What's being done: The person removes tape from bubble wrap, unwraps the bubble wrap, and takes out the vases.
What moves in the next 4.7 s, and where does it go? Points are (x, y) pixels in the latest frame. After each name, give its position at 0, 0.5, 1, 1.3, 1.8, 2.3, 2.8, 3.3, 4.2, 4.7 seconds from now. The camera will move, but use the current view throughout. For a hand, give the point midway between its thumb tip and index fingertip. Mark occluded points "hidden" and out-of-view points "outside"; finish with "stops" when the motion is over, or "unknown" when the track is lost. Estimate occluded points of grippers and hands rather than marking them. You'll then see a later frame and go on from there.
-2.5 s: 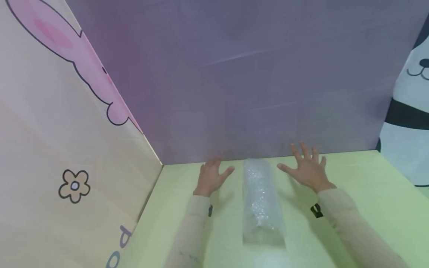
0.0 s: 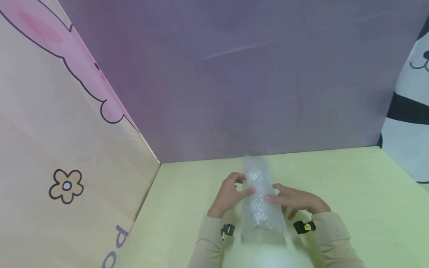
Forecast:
left hand: (252, 183) (252, 182) (253, 183) (253, 183) (254, 181) (253, 180) (251, 176) (250, 172) (260, 179) (270, 191)
right hand: (270, 191) (270, 191) (270, 190) (271, 190) (271, 191) (270, 190) (269, 190) (270, 192) (278, 181) (283, 181)

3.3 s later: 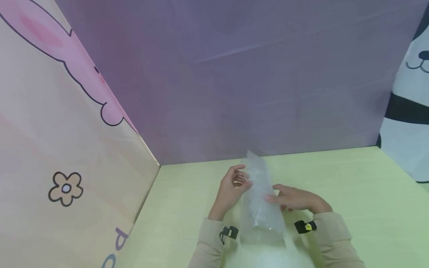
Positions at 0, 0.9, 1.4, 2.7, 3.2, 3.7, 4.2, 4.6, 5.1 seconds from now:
clear bubble wrap sheet: (261, 199) (265, 199) (268, 199) (276, 199) (281, 199) (290, 196) (293, 197) stops
clear glass vase: hidden hidden hidden (261, 197) (263, 197) (271, 195) stops
left hand: (250, 173) (259, 179) (270, 192) (264, 186) (265, 185) (270, 185) stops
right hand: (269, 193) (277, 182) (283, 182) (299, 185) (307, 183) (319, 179) (328, 186) (332, 186) (339, 174)

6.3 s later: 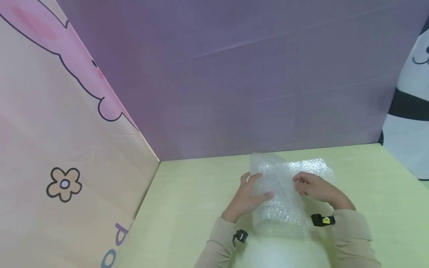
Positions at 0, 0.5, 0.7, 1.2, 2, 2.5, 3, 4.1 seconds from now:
clear bubble wrap sheet: (294, 196) (291, 196) (290, 196) (289, 196) (288, 196) (287, 196) (287, 196) (282, 196)
right hand: (294, 183) (288, 181) (285, 181) (282, 178) (278, 177) (276, 178) (277, 180) (277, 182)

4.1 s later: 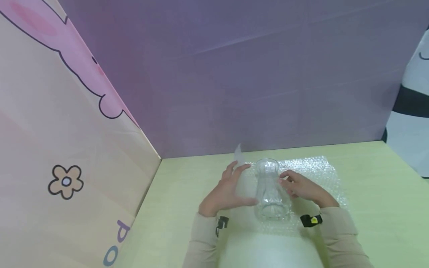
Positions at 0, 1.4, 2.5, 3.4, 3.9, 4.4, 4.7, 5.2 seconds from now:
left hand: (255, 182) (239, 183) (230, 182) (226, 186) (223, 188) (220, 189) (217, 190) (213, 191)

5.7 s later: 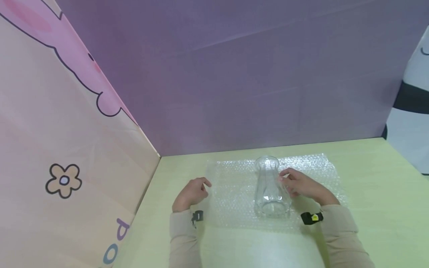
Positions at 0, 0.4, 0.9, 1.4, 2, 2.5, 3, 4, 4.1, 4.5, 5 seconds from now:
left hand: (209, 190) (209, 191) (203, 192) (213, 184) (240, 186) (245, 194) stops

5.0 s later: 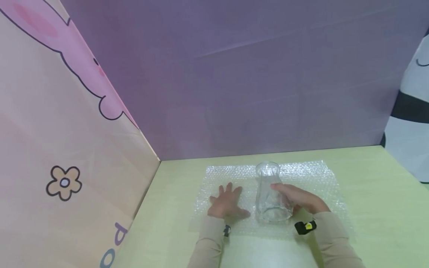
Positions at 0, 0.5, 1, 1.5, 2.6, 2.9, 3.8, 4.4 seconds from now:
clear glass vase: (271, 194) (273, 193) (274, 193) (274, 193) (273, 193) (272, 193) (276, 190) (279, 186)
right hand: (274, 186) (275, 187) (277, 189) (277, 189) (275, 191) (274, 190) (279, 187) (282, 183)

